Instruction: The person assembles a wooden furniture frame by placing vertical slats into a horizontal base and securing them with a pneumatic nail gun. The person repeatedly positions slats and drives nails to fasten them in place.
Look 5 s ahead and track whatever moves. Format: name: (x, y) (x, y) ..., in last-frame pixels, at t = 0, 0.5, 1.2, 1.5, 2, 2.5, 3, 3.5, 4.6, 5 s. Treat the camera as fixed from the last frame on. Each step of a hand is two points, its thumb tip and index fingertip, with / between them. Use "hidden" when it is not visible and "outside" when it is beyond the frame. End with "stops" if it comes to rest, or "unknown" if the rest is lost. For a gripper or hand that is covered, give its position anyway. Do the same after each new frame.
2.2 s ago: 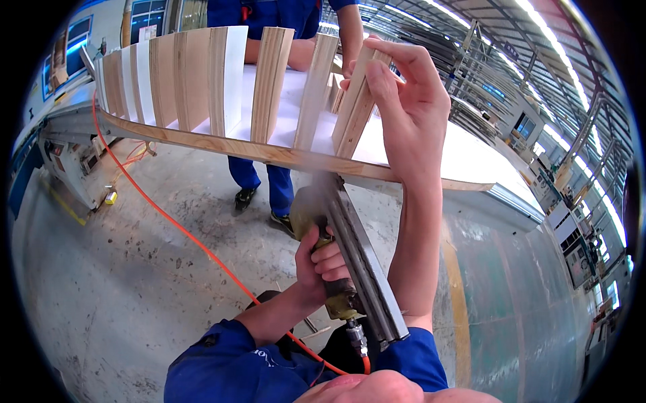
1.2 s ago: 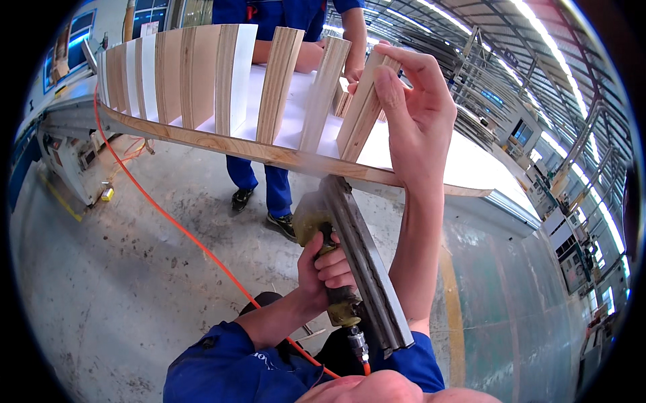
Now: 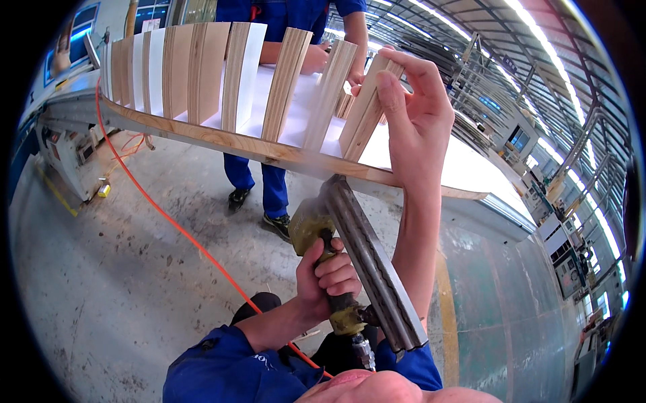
yellow-green pneumatic nail gun: (343, 252) (341, 255) (215, 248) (226, 298) (229, 320) (227, 321) (245, 337) stops
left hand: (317, 238)/(334, 243) (315, 238)/(331, 248) (239, 259)/(238, 261) (233, 317)/(228, 314) (234, 343)/(227, 331) (252, 339)/(245, 329) (243, 319)/(240, 316) (233, 175)/(205, 145) (248, 151)/(229, 120) (254, 155)/(239, 120)
right hand: (382, 75)/(385, 53) (381, 77)/(382, 55) (344, 167)/(350, 140) (351, 168)/(360, 142) (346, 167)/(354, 139) (333, 164)/(363, 141) (348, 157)/(362, 150) (353, 158)/(357, 164) (353, 165)/(357, 166) (344, 181)/(363, 159)

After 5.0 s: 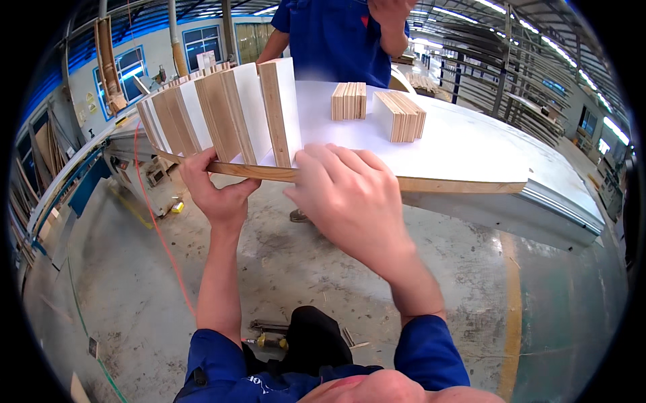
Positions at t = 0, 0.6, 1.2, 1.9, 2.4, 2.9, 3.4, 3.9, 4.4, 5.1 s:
plywood slat with one white face: (385, 115) (384, 114) (403, 62) (346, 111) (343, 106) (334, 109) (348, 110) (349, 105) (341, 112) (344, 112)
left hand: (248, 174)/(216, 150) (262, 173)/(219, 150) (258, 170)/(221, 149) (259, 172)/(221, 151) (262, 173)/(222, 151) (262, 174)/(222, 151) (263, 176)/(222, 152) (261, 170)/(223, 150) (260, 173)/(226, 150) (255, 175)/(219, 152)
right hand: (302, 189)/(311, 164) (414, 131)/(390, 127) (438, 40)/(428, 31) (331, 108)/(330, 69) (327, 157)/(340, 123) (324, 170)/(334, 124) (333, 169)/(353, 147) (339, 162)/(350, 134) (335, 172)/(346, 150) (336, 173)/(354, 152)

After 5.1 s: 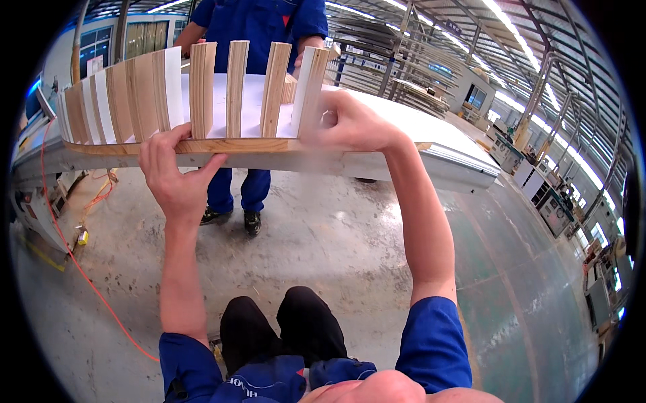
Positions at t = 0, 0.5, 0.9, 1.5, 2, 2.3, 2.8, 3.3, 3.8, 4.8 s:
yellow-green pneumatic nail gun: (216, 348) (216, 348) (216, 348) (216, 348) (216, 348) (216, 348) (216, 348) (216, 343) (222, 352) (142, 259)
plywood slat with one white face: (309, 91) (314, 92) (306, 91) (310, 90) (308, 90) (309, 92) (298, 94) (341, 87) (318, 92) (296, 99)
left hand: (213, 153)/(188, 127) (217, 151)/(193, 122) (211, 149)/(186, 123) (218, 149)/(190, 124) (221, 149)/(192, 125) (222, 150)/(190, 125) (207, 159)/(178, 138) (228, 339)/(225, 337) (241, 354)/(238, 353) (160, 279)/(165, 284)
right hand: (304, 139)/(306, 125) (309, 140)/(311, 124) (300, 138)/(304, 123) (332, 64)/(332, 39) (319, 50)/(308, 45) (317, 53)/(310, 40) (307, 55)/(304, 42) (346, 46)/(349, 35) (332, 54)/(326, 39) (306, 63)/(304, 48)

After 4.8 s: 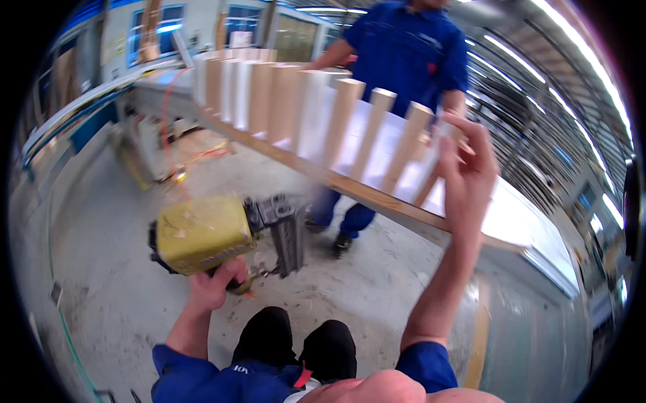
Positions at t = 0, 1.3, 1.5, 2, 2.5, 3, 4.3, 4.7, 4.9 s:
yellow-green pneumatic nail gun: (234, 242) (237, 273) (233, 277) (212, 248) (212, 252) (241, 269) (294, 274) (293, 277) (284, 276)
plywood slat with one white face: (429, 166) (438, 162) stops
left hand: (238, 258)/(240, 263) (237, 293)/(239, 304) (239, 294)/(238, 308) (222, 288)/(240, 291) (230, 282)/(248, 289) (255, 293)/(258, 299) (283, 294)/(290, 290) (281, 298)/(289, 291) (279, 293)/(282, 295)

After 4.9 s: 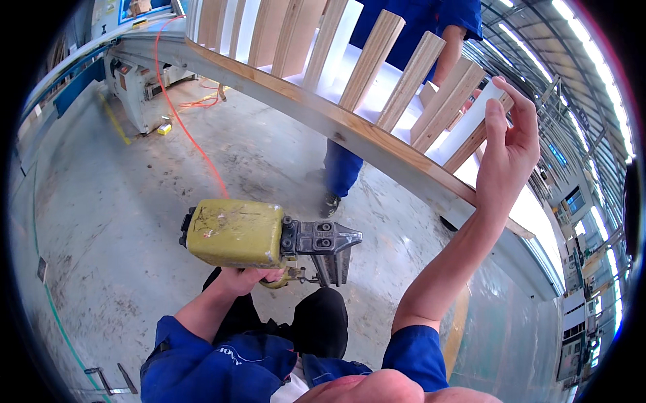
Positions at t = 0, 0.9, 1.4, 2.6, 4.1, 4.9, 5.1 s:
yellow-green pneumatic nail gun: (273, 242) (265, 223) (263, 219) (254, 208) (276, 225) (324, 225) (342, 234)
left hand: (268, 264)/(272, 266) (260, 245)/(269, 237) (257, 242)/(265, 238) (245, 236)/(257, 255) (269, 251)/(278, 254) (301, 235)/(321, 224) (323, 224)/(344, 220)

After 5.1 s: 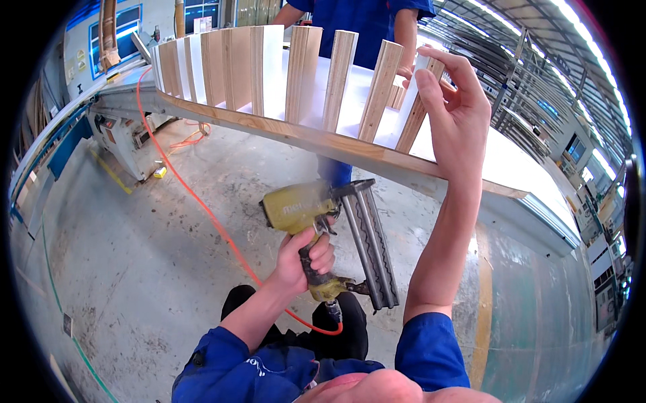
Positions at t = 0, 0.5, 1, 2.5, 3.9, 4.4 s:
yellow-green pneumatic nail gun: (328, 234) (362, 229) (379, 236) (382, 241) (386, 247) (291, 232)
left hand: (308, 228)/(328, 221) (342, 213)/(357, 213) (358, 213)/(375, 218) (363, 222)/(378, 229) (363, 230)/(379, 236) (269, 222)/(282, 229)
right hand: (420, 74)/(422, 52) (415, 74)/(418, 52) (417, 74)/(423, 45) (412, 76)/(418, 51) (414, 76)/(421, 53) (397, 131)/(410, 94)

